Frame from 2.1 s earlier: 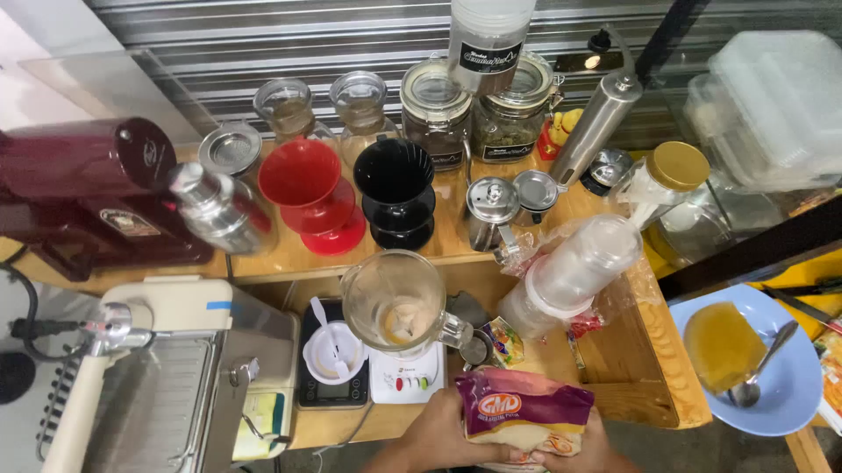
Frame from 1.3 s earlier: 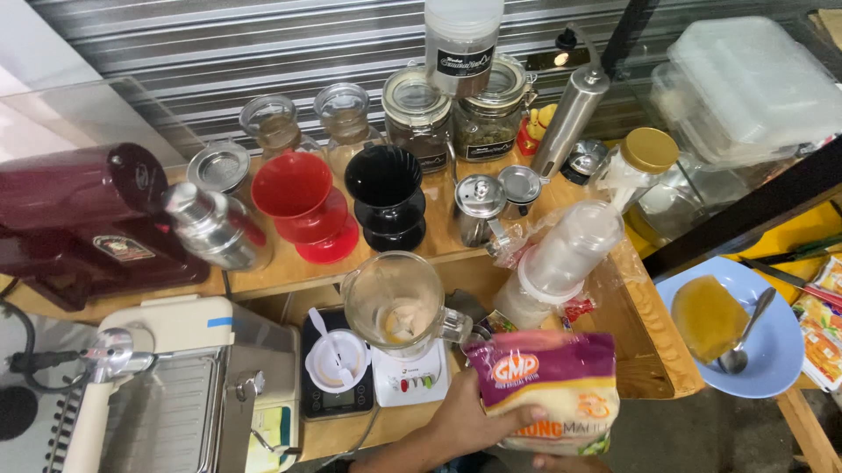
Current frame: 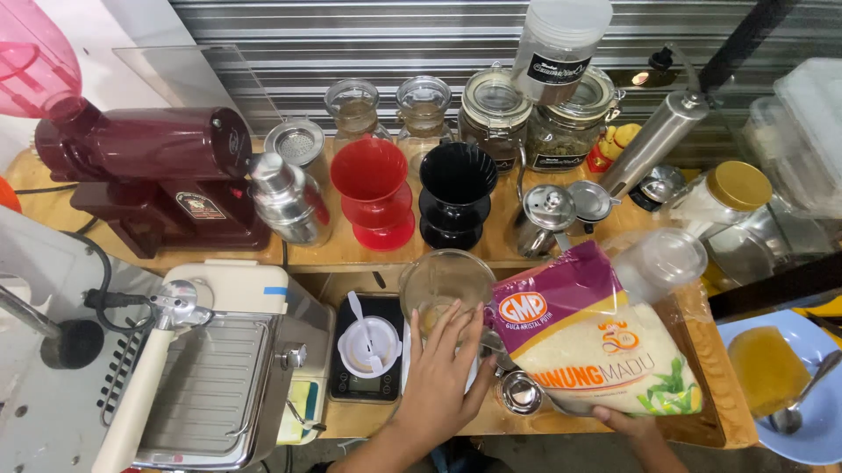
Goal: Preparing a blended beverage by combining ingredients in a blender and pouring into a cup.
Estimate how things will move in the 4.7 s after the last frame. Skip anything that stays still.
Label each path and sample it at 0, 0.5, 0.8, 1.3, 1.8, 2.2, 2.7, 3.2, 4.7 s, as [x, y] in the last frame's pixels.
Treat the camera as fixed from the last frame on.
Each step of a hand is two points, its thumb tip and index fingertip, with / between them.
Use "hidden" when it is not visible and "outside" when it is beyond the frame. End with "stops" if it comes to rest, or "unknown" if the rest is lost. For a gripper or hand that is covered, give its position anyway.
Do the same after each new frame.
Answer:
purple and white sugar bag: [589, 335] [580, 315] [581, 314] [573, 315] [574, 321] [574, 322] [577, 329] [570, 328] outside
left hand: [491, 364]/[478, 309] [481, 348]/[465, 311] [480, 346]/[462, 302] [482, 351]/[446, 283] [486, 365]/[461, 316] [481, 351]/[442, 287] [489, 360]/[461, 312] [484, 354]/[454, 327] [606, 436]/[611, 430]
right hand: [598, 410]/[605, 378] [606, 382]/[620, 344] [608, 377]/[622, 332] [612, 378]/[611, 333] [604, 387]/[618, 344] [604, 389]/[620, 346] [606, 395]/[622, 350] [602, 389]/[616, 350] outside

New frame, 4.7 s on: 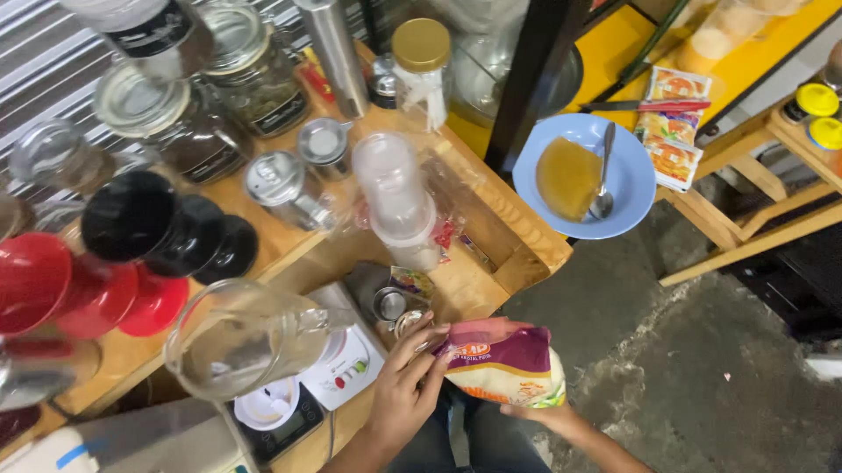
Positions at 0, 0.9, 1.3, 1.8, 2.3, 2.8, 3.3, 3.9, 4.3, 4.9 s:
purple and white sugar bag: [500, 363] [493, 301] [486, 282] [476, 262] [467, 264] stops
left hand: [446, 357]/[449, 347] [462, 268]/[462, 263] [455, 246]/[461, 227] [452, 256]/[459, 228] [436, 339]/[420, 293] [488, 355]/[499, 346] [709, 325]/[724, 320] [750, 212]/[757, 202] [670, 150]/[672, 139] [609, 107]/[569, 99]
right hand: [504, 408]/[512, 350] [494, 333]/[492, 304] [493, 319]/[484, 314] [490, 339]/[496, 343] [473, 356]/[456, 339] [547, 372]/[529, 342] [757, 375]/[743, 357] [796, 243]/[778, 227] [695, 159]/[674, 152] [631, 75]/[599, 85]

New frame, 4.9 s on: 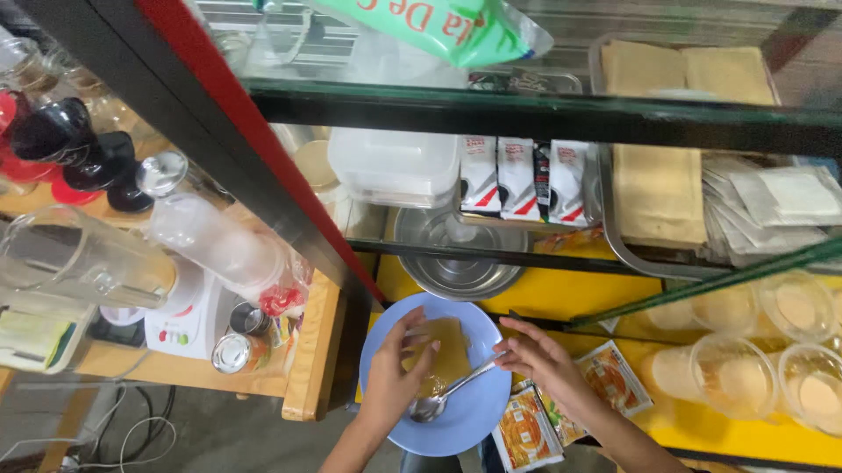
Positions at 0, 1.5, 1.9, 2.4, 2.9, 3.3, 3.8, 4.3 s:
stainless steel bowl: [460, 250] [468, 256] [480, 274] [484, 351] [486, 458] outside outside outside
chunk of ice: hidden hidden [482, 253] [489, 318] [491, 415] outside outside outside
left hand: [434, 347]/[418, 310] [419, 321]/[397, 285] [422, 325]/[398, 293] [411, 363]/[395, 337] outside/[409, 455] outside outside outside
right hand: [517, 341]/[503, 323] [505, 289]/[492, 295] [526, 316]/[512, 320] [544, 407]/[532, 388] outside outside outside outside

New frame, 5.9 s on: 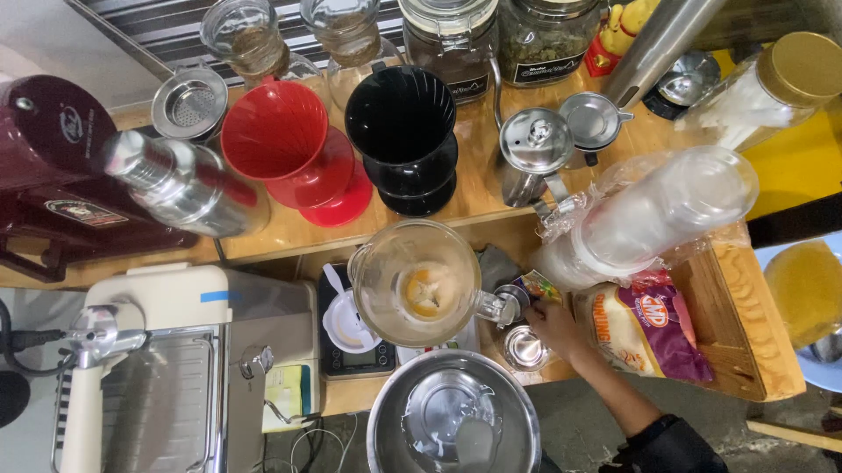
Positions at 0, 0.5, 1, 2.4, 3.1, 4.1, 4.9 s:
stainless steel bowl: hidden hidden [428, 390] [341, 472] outside outside outside
small steel measuring cup: [510, 304] [526, 309] [526, 352] [451, 456] [440, 455] [438, 450] [436, 449]
chunk of ice: hidden hidden [449, 411] outside outside outside outside
right hand: [526, 310]/[528, 311] [543, 317]/[548, 316] [544, 354]/[564, 362] [472, 450]/[487, 456] [460, 451]/[473, 458] [457, 447]/[474, 457] [455, 445]/[470, 453]

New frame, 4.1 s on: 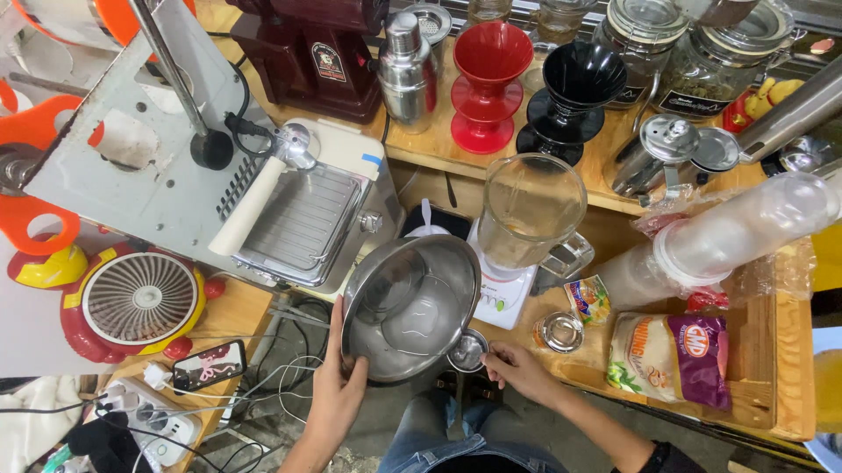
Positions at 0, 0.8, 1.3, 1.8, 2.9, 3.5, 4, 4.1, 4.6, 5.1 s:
stainless steel bowl: [410, 307] [410, 310] [404, 312] [402, 312] [405, 307] [399, 305] [413, 314] [420, 319] stops
small steel measuring cup: [467, 351] [464, 352] [460, 350] [457, 352] [464, 350] [474, 347] [549, 326] [566, 321] [601, 253] [562, 189]
chunk of ice: [418, 319] [417, 320] [410, 321] [408, 322] [413, 318] [417, 318] [434, 334] [439, 339] [447, 338] [440, 338]
left hand: [362, 362]/[330, 300] [360, 366]/[328, 302] [353, 373]/[320, 309] [352, 374]/[316, 313] [359, 368]/[322, 310] [361, 366]/[326, 324] [364, 361]/[359, 338] [369, 358]/[363, 336] [369, 350]/[365, 325] [368, 347]/[359, 323]
right hand: [483, 356]/[491, 371] [480, 357]/[487, 371] [476, 354]/[484, 367] [474, 355]/[483, 368] [481, 355]/[489, 368] [492, 350]/[499, 363] [577, 335]/[578, 348] [596, 328]/[600, 346] [645, 258]/[654, 280] [596, 191]/[601, 210]

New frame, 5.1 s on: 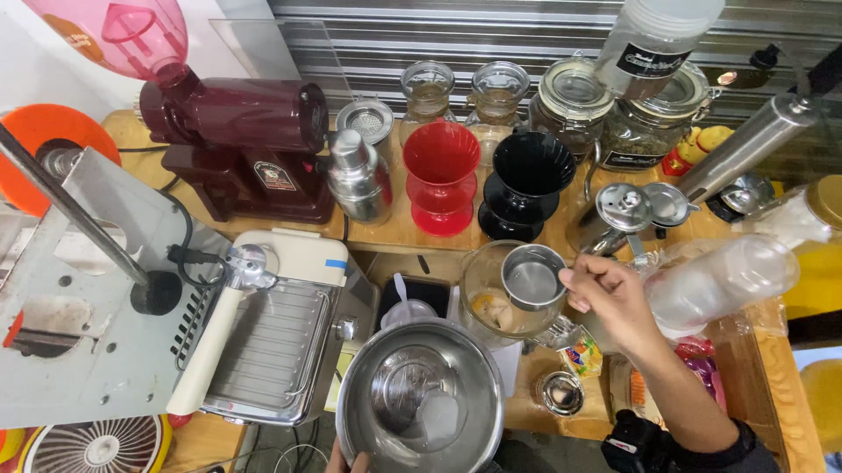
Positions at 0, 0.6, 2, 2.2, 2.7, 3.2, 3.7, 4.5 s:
stainless steel bowl: [420, 399] [418, 402] [426, 427] [434, 444] [437, 462] [442, 465] [440, 452] [429, 416]
small steel measuring cup: [534, 277] [504, 282] [494, 369] [454, 428] [448, 460] outside outside [495, 292]
chunk of ice: [438, 417] [438, 414] [447, 434] [454, 458] outside outside outside [493, 295]
left hand: [365, 446]/[350, 419] [364, 454]/[350, 422] outside/[358, 443] outside/[366, 460] outside outside outside/[375, 465] [379, 461]/[362, 426]
right hand: [568, 276]/[577, 294] [512, 285]/[531, 285] [534, 408]/[548, 392] [485, 458]/[491, 443] outside outside outside/[496, 472] [516, 310]/[517, 296]

